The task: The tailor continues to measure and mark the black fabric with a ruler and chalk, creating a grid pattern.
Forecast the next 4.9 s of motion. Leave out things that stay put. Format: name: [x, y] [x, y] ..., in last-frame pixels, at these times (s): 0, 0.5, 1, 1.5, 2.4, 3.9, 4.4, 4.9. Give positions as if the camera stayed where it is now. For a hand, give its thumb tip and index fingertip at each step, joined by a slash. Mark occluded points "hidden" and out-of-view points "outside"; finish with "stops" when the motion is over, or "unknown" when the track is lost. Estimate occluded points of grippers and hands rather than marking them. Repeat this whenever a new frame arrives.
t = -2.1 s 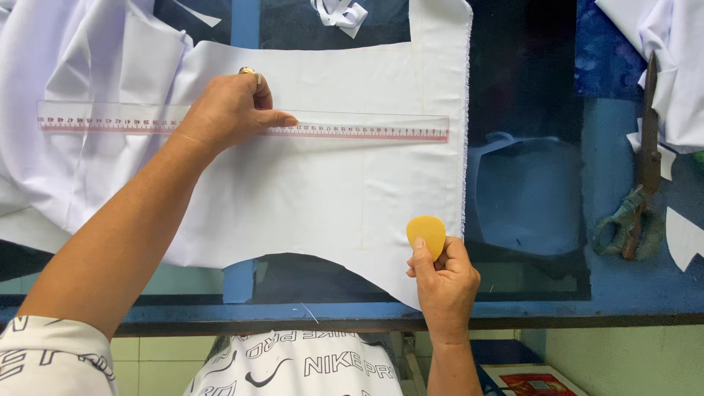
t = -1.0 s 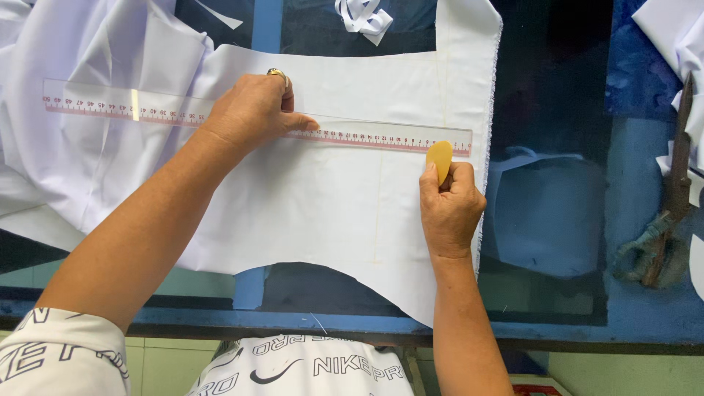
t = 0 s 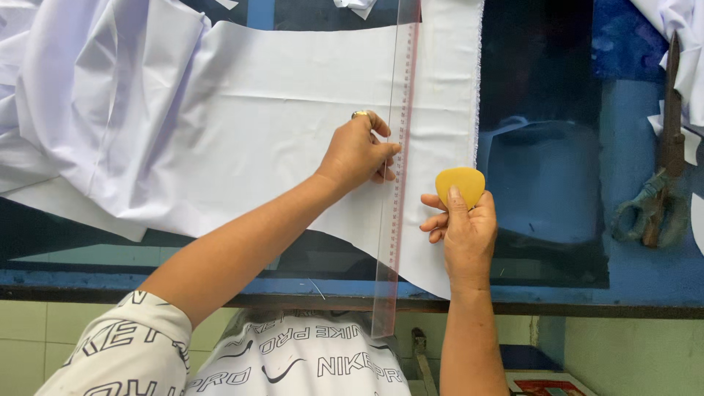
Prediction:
clear plastic ruler with red scale: [397, 154] [402, 171] [401, 172] [401, 172] [400, 168] [257, 231] [321, 277] [315, 270]
yellow tailor's chalk: [460, 187] [450, 173] [448, 168] [447, 170] [424, 170] [524, 128] [474, 78] [515, 67]
left hand: [400, 151]/[386, 142] [401, 215]/[407, 146] [401, 214]/[411, 149] [401, 215]/[411, 148] [400, 214]/[408, 149] [255, 235]/[226, 210] [327, 288]/[308, 268] [320, 271]/[297, 249]
right hand: [455, 192]/[453, 195] [448, 178]/[445, 180] [446, 174]/[443, 174] [443, 175]/[442, 176] [423, 183]/[428, 183] [531, 136]/[517, 127] [480, 82]/[469, 86] [519, 71]/[520, 73]

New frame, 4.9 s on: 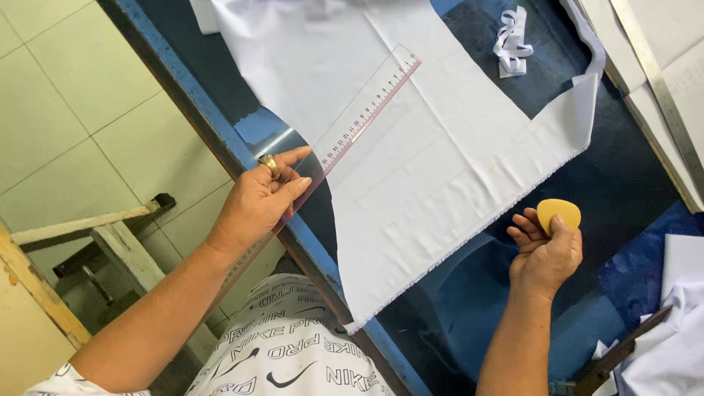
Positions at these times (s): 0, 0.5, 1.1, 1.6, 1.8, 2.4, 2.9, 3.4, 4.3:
clear plastic ruler with red scale: [303, 185] [326, 234] [326, 216] [333, 218] [339, 229] [338, 244] [337, 246] stops
yellow tailor's chalk: [559, 217] [549, 212] [515, 186] [514, 187] [514, 187] [507, 184] stops
left hand: [305, 188]/[307, 159] [328, 240]/[328, 211] [333, 217]/[340, 193] [340, 219]/[348, 198] [348, 233]/[355, 213] [352, 246]/[356, 229] [355, 250]/[352, 241] [352, 250]/[352, 238] [350, 248]/[353, 232]
right hand: [558, 222]/[557, 224] [549, 218]/[548, 218] [515, 191]/[512, 189] [514, 191]/[510, 189] [513, 192]/[510, 190] [508, 191]/[505, 185] stops

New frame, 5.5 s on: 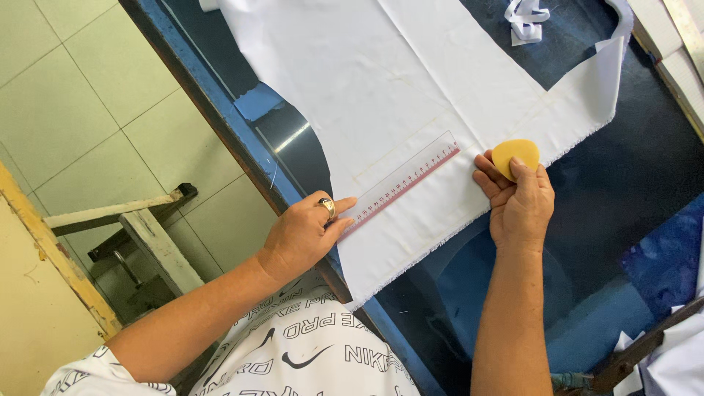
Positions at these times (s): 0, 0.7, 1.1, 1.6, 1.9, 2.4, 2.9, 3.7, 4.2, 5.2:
clear plastic ruler with red scale: [332, 223] [333, 225] [332, 224] [332, 225] [333, 225] [332, 224] [332, 224] [337, 220] [346, 214] [335, 208]
yellow tailor's chalk: [515, 158] [515, 159] [514, 159] [514, 158] [515, 159] [514, 158] [515, 158] [495, 150] [489, 157] [503, 209]
left hand: [350, 226]/[343, 226] [351, 226]/[348, 223] [351, 227]/[348, 220] [350, 226]/[345, 223] [348, 227]/[346, 223] [350, 227]/[342, 227] [350, 227]/[344, 224] [354, 224]/[353, 210] [361, 217]/[356, 211] [353, 212]/[358, 187]
right hand: [515, 164]/[513, 160] [514, 163]/[512, 161] [515, 164]/[513, 161] [514, 163]/[512, 161] [514, 163]/[512, 161] [513, 163]/[512, 161] [514, 163]/[512, 162] [496, 158]/[497, 164] [489, 165]/[490, 173] [502, 217]/[502, 220]

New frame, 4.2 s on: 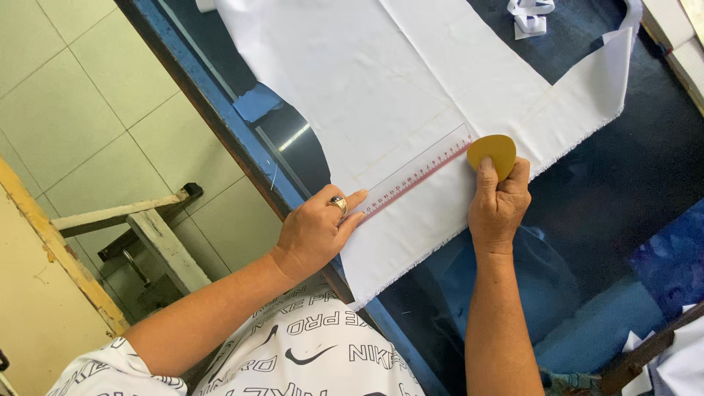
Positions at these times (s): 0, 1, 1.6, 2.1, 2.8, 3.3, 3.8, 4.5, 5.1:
clear plastic ruler with red scale: [345, 216] [334, 211] [345, 213] [345, 214] [348, 211] [344, 212] [347, 213] [374, 258] [389, 262]
yellow tailor's chalk: [492, 156] [506, 209] [525, 210] [525, 211] [523, 209] [494, 137] [491, 148] [535, 235] [505, 255]
left hand: [361, 219]/[356, 212] [352, 215]/[357, 189] [365, 211]/[363, 200] [365, 211]/[361, 202] [369, 210]/[355, 211] [367, 210]/[346, 218] [365, 209]/[345, 217] [389, 255]/[399, 234] [402, 272]/[420, 253]
right hand: [492, 164]/[492, 172] [505, 218]/[505, 220] [522, 215]/[518, 215] [522, 215]/[518, 215] [520, 213]/[515, 213] [495, 145]/[498, 144] [492, 158]/[497, 157] [524, 243]/[527, 248] [505, 268]/[513, 246]

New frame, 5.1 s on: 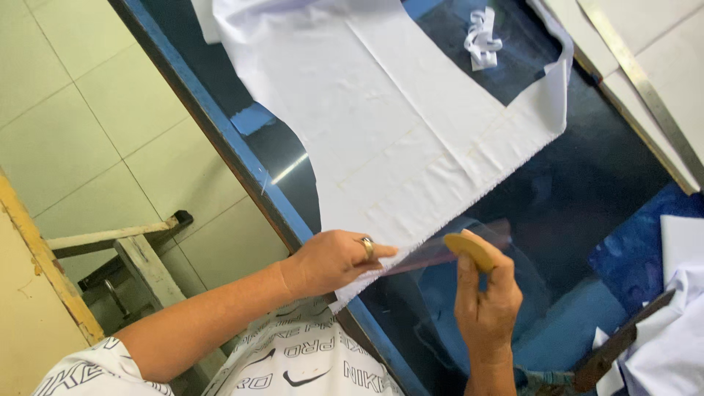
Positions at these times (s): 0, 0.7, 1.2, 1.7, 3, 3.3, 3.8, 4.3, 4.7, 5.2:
clear plastic ruler with red scale: [368, 264] [468, 177] [319, 278] [334, 261] [332, 266] [333, 265] [334, 264] [314, 237] [288, 214] [284, 210]
yellow tailor's chalk: [469, 251] [560, 281] [445, 221] [523, 223] [511, 191] [509, 193] [472, 192] [506, 209] [466, 193] [436, 153]
left hand: [380, 273]/[397, 256] [379, 250]/[368, 189] [367, 278]/[377, 263] [356, 267]/[351, 250] [355, 270]/[351, 249] [354, 271]/[351, 247] [353, 272]/[348, 249] [333, 248]/[331, 225] [313, 213]/[307, 203] [310, 212]/[308, 190]
right hand: [469, 262]/[475, 243] [559, 286]/[557, 286] [447, 230]/[445, 229] [525, 229]/[523, 233] [506, 197]/[512, 203] [505, 198]/[512, 205] [473, 199]/[479, 200] [508, 225]/[520, 220] [467, 202]/[474, 208] [435, 162]/[444, 164]

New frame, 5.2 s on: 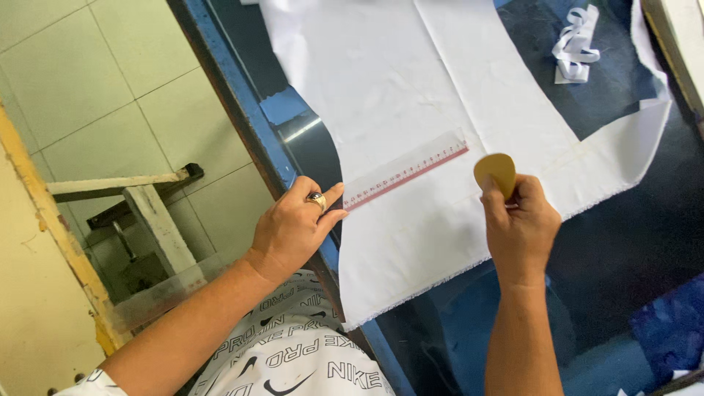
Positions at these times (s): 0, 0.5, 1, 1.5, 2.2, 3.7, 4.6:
clear plastic ruler with red scale: [311, 212] [305, 218] [439, 130] [454, 147] [459, 140] [432, 131] [403, 88]
yellow tailor's chalk: [495, 175] [481, 152] [563, 235] [522, 235] [531, 236] [556, 224] [512, 190]
left hand: [339, 218]/[340, 193] [341, 220]/[334, 204] [440, 89]/[415, 76] [471, 150]/[444, 136] [476, 140]/[453, 125] [450, 132]/[422, 120] [414, 93]/[391, 87]
right hand: [493, 186]/[502, 189] [480, 162]/[490, 165] [554, 243]/[560, 246] [520, 242]/[527, 247] [528, 244]/[533, 247] [554, 231]/[559, 230] [510, 199]/[514, 196]

